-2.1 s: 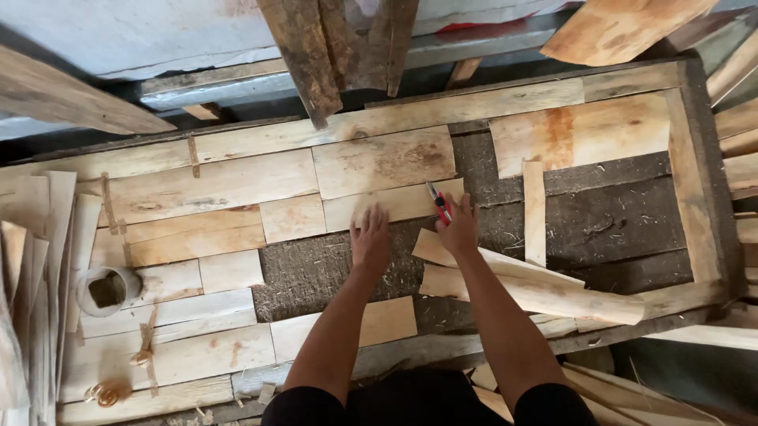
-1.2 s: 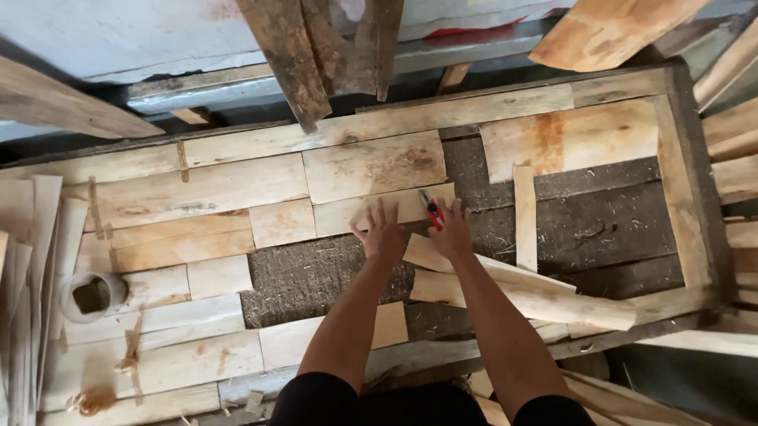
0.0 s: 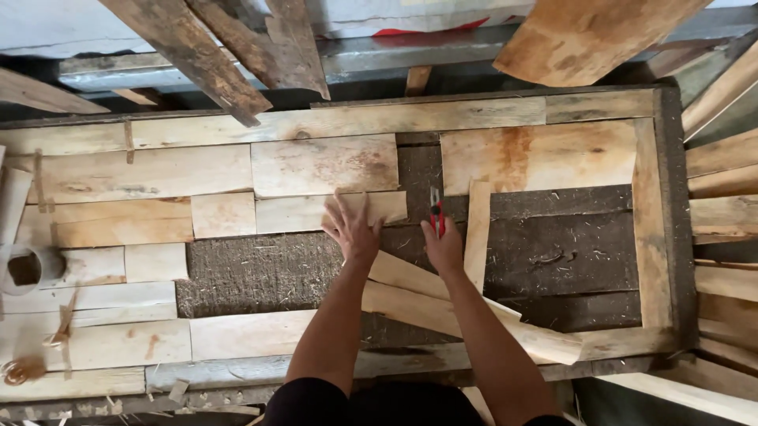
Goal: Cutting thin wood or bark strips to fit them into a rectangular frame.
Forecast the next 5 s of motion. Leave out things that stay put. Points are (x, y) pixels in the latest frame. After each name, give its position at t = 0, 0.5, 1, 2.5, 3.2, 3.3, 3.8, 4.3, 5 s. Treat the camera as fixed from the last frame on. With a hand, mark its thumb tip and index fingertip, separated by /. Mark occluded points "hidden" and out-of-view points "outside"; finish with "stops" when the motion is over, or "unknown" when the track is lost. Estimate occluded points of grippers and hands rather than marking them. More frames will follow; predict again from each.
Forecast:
red utility knife: (437, 217) (410, 214) (406, 212) (401, 217) hidden hidden hidden (411, 225) (403, 218)
right hand: (424, 223)/(433, 227) (408, 235)/(417, 206) (405, 237)/(415, 203) (389, 240)/(410, 201) (399, 247)/(413, 210) (401, 249)/(413, 210) (403, 269)/(414, 234) (409, 243)/(416, 212) (405, 234)/(410, 200)

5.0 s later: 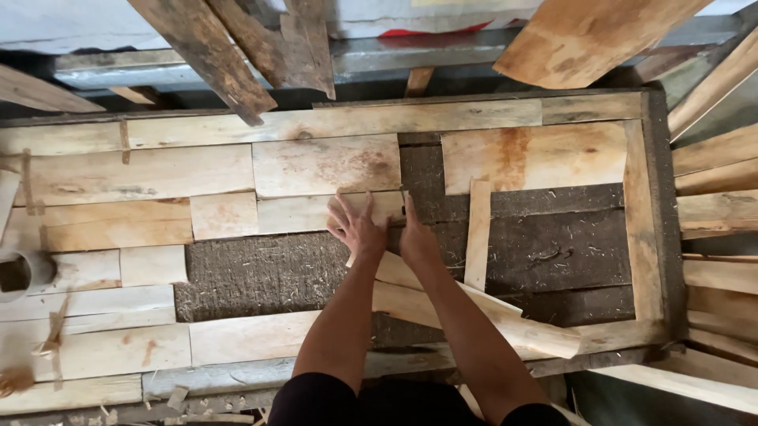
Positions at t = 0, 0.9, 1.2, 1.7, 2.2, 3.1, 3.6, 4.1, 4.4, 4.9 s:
red utility knife: (405, 212) (406, 215) (407, 216) (405, 213) (406, 218) (420, 230) (413, 212) (409, 210) (408, 211) (414, 240)
left hand: (391, 219)/(370, 191) (390, 221)/(370, 193) (392, 221)/(370, 193) (390, 218)/(370, 193) (390, 216)/(370, 192) (394, 215)/(376, 188) (394, 216)/(397, 189) stops
right hand: (407, 228)/(411, 194) (406, 232)/(413, 198) (408, 232)/(414, 198) (408, 227)/(409, 195) (409, 236)/(411, 201) (418, 245)/(425, 214) (413, 226)/(419, 196) (409, 225)/(415, 193) (412, 225)/(411, 194) (414, 261)/(420, 227)

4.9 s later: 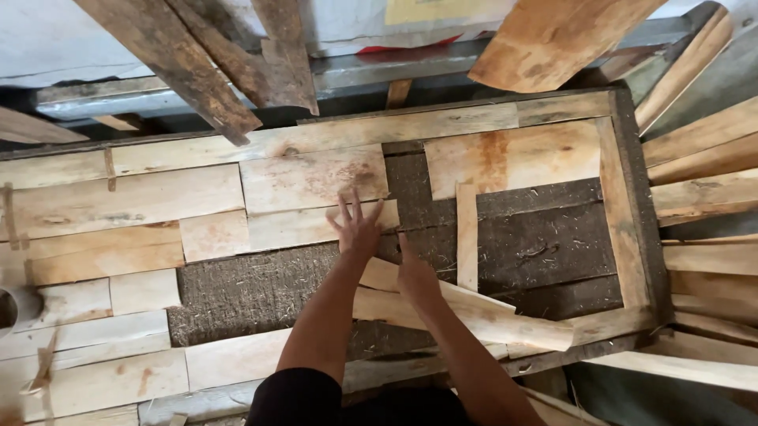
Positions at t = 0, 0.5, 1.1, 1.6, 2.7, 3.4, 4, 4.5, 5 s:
red utility knife: (400, 247) (396, 218) (392, 217) (391, 227) hidden (393, 227) hidden hidden (399, 237)
right hand: (402, 268)/(405, 234) (397, 234)/(401, 203) (393, 234)/(397, 201) (390, 242)/(395, 210) (401, 273)/(402, 236) (393, 242)/(398, 210) (392, 258)/(399, 223) (398, 273)/(400, 238) (398, 256)/(406, 223)

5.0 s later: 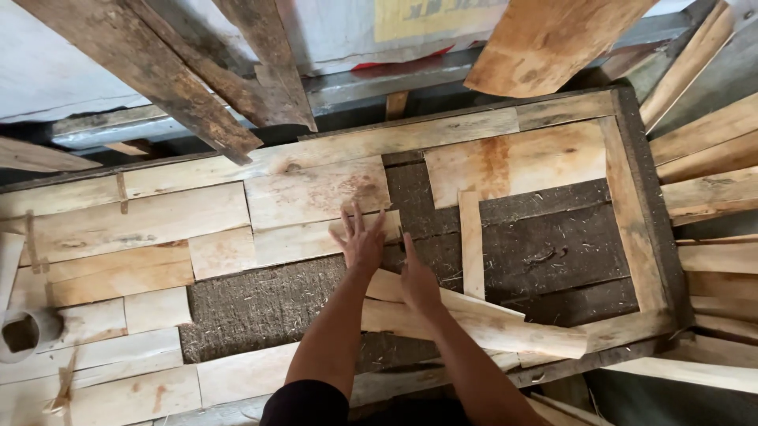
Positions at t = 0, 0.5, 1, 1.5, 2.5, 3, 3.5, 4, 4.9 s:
red utility knife: (404, 246) (395, 230) (399, 243) (404, 257) (393, 231) (402, 239) (411, 246) (407, 216) (406, 218)
left hand: (384, 233)/(384, 211) (384, 232)/(384, 210) (384, 233)/(383, 212) (382, 234)/(382, 208) (384, 232)/(383, 210) (382, 235)/(382, 211) (385, 233)/(384, 211) (384, 235)/(382, 213) (374, 247)/(363, 216)
right hand: (404, 266)/(410, 233) (396, 248)/(402, 215) (399, 267)/(403, 228) (405, 271)/(410, 240) (394, 249)/(400, 216) (401, 261)/(400, 229) (408, 262)/(422, 234) (394, 231)/(412, 225) (400, 230)/(411, 219)

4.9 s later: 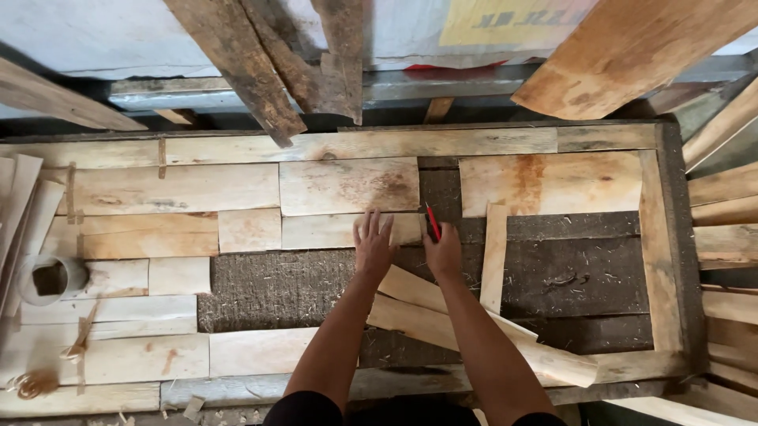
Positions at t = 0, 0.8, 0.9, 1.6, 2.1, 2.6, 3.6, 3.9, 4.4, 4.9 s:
red utility knife: (432, 222) (430, 210) (433, 209) (438, 211) (440, 212) (454, 229) (410, 350) (401, 383) (420, 369) (422, 338)
long tan veneer strip: (480, 340) (480, 340) (480, 340) (480, 340) (480, 340) (480, 340) (480, 340) (480, 340) (480, 340) (498, 354)
small veneer offcut: hidden hidden hidden (423, 233) (423, 233) (433, 247) (398, 375) (384, 422) hidden hidden
left hand: (397, 247)/(390, 214) (398, 245)/(391, 214) (397, 245)/(391, 213) (397, 244)/(390, 213) (397, 244)/(390, 213) (403, 251)/(397, 232) (387, 359)/(388, 351) (369, 380)/(371, 371) (368, 372)/(364, 373) (374, 349)/(369, 352)
right hand: (425, 234)/(438, 224) (425, 219)/(435, 213) (429, 215)/(438, 213) (430, 220)/(433, 219) (430, 220)/(433, 220) (441, 237)/(446, 237) (405, 365)/(408, 356) (397, 401)/(400, 397) (410, 383)/(423, 377) (424, 359)/(433, 332)

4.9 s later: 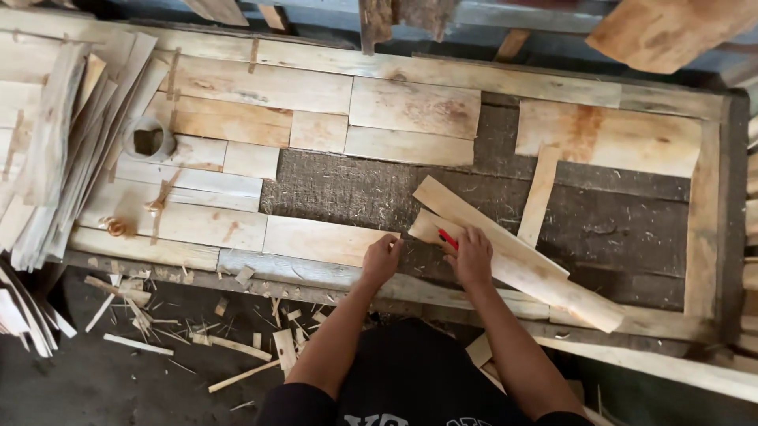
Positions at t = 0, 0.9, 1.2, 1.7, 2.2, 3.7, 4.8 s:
red utility knife: (448, 238) (396, 226) (400, 223) (447, 229) (378, 219) (351, 171) (360, 169)
long tan veneer strip: (516, 271) (476, 245) (458, 216) (451, 219) (429, 220) (403, 174) (411, 177)
long pale veneer strip: (490, 231) (495, 229) (505, 237) stops
left hand: (401, 240)/(396, 245) (378, 222)/(377, 225) (350, 221)/(351, 221) (344, 222)/(346, 219) (332, 212)/(334, 209) (319, 193)/(314, 167) (329, 193)/(334, 166)
right hand: (446, 258)/(459, 232) (398, 241)/(406, 223) (393, 222)/(405, 223) (427, 227)/(434, 236) (374, 237)/(387, 218) (360, 182)/(361, 162) (366, 176)/(369, 166)

